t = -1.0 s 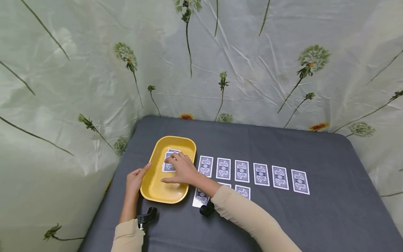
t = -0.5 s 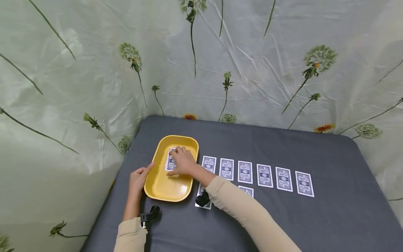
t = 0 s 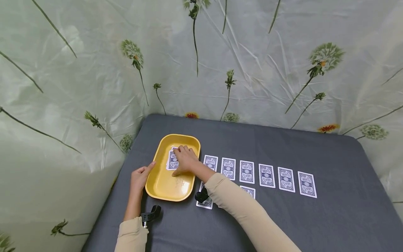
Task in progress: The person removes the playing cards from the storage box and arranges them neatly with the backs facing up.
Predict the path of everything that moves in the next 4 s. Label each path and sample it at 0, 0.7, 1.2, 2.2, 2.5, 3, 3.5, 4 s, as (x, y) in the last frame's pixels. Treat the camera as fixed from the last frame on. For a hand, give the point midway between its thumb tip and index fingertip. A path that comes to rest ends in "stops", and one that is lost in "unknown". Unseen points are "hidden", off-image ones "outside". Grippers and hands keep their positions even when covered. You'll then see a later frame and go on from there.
blue-backed playing card: (173, 160) (173, 165) (174, 167) (171, 161) (171, 155) (197, 167) (237, 172) (267, 183)
right hand: (171, 164) (172, 167) (174, 169) (168, 161) (169, 156) (194, 167) (235, 173) (266, 184)

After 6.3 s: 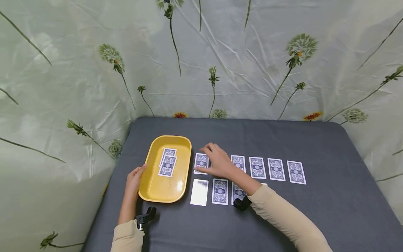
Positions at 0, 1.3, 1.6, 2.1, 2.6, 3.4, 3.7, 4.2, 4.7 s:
blue-backed playing card: (167, 166) (165, 166) (165, 166) (164, 166) (164, 168) (162, 175) (162, 177) (159, 184) (157, 187)
right hand: (195, 161) (164, 167) (165, 167) (165, 167) (164, 170) (161, 174) (160, 176) (157, 183) (156, 188)

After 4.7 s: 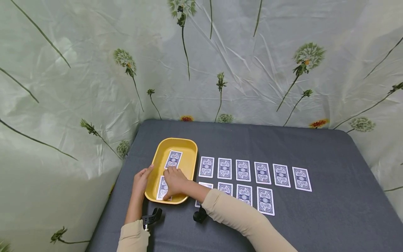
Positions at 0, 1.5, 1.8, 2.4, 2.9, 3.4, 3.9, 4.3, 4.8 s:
blue-backed playing card: (164, 188) (164, 188) (165, 182) (197, 165) (239, 164) (276, 172) (289, 191) (289, 201) (289, 203)
right hand: (162, 189) (161, 190) (161, 184) (194, 166) (235, 164) (273, 173) (285, 191) (285, 203) (285, 204)

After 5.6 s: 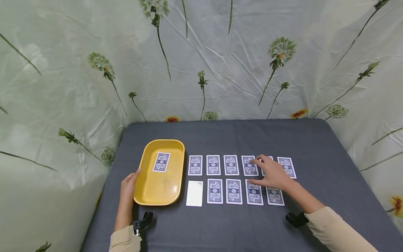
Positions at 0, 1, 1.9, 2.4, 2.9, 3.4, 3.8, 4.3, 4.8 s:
blue-backed playing card: (161, 162) (161, 162) (161, 162) (158, 162) (159, 162) (158, 164) (156, 173) (154, 187) (154, 190)
right hand: (248, 174) (180, 158) (153, 166) (152, 163) (156, 164) (157, 166) (154, 174) (151, 187) (152, 191)

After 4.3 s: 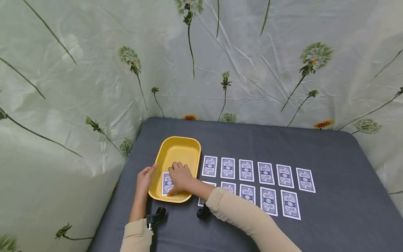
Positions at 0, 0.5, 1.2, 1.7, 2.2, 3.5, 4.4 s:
blue-backed playing card: (169, 183) (169, 187) (168, 183) (177, 168) (220, 153) (313, 191) hidden
right hand: (166, 184) (167, 187) (166, 184) (176, 168) (217, 154) (313, 193) unknown

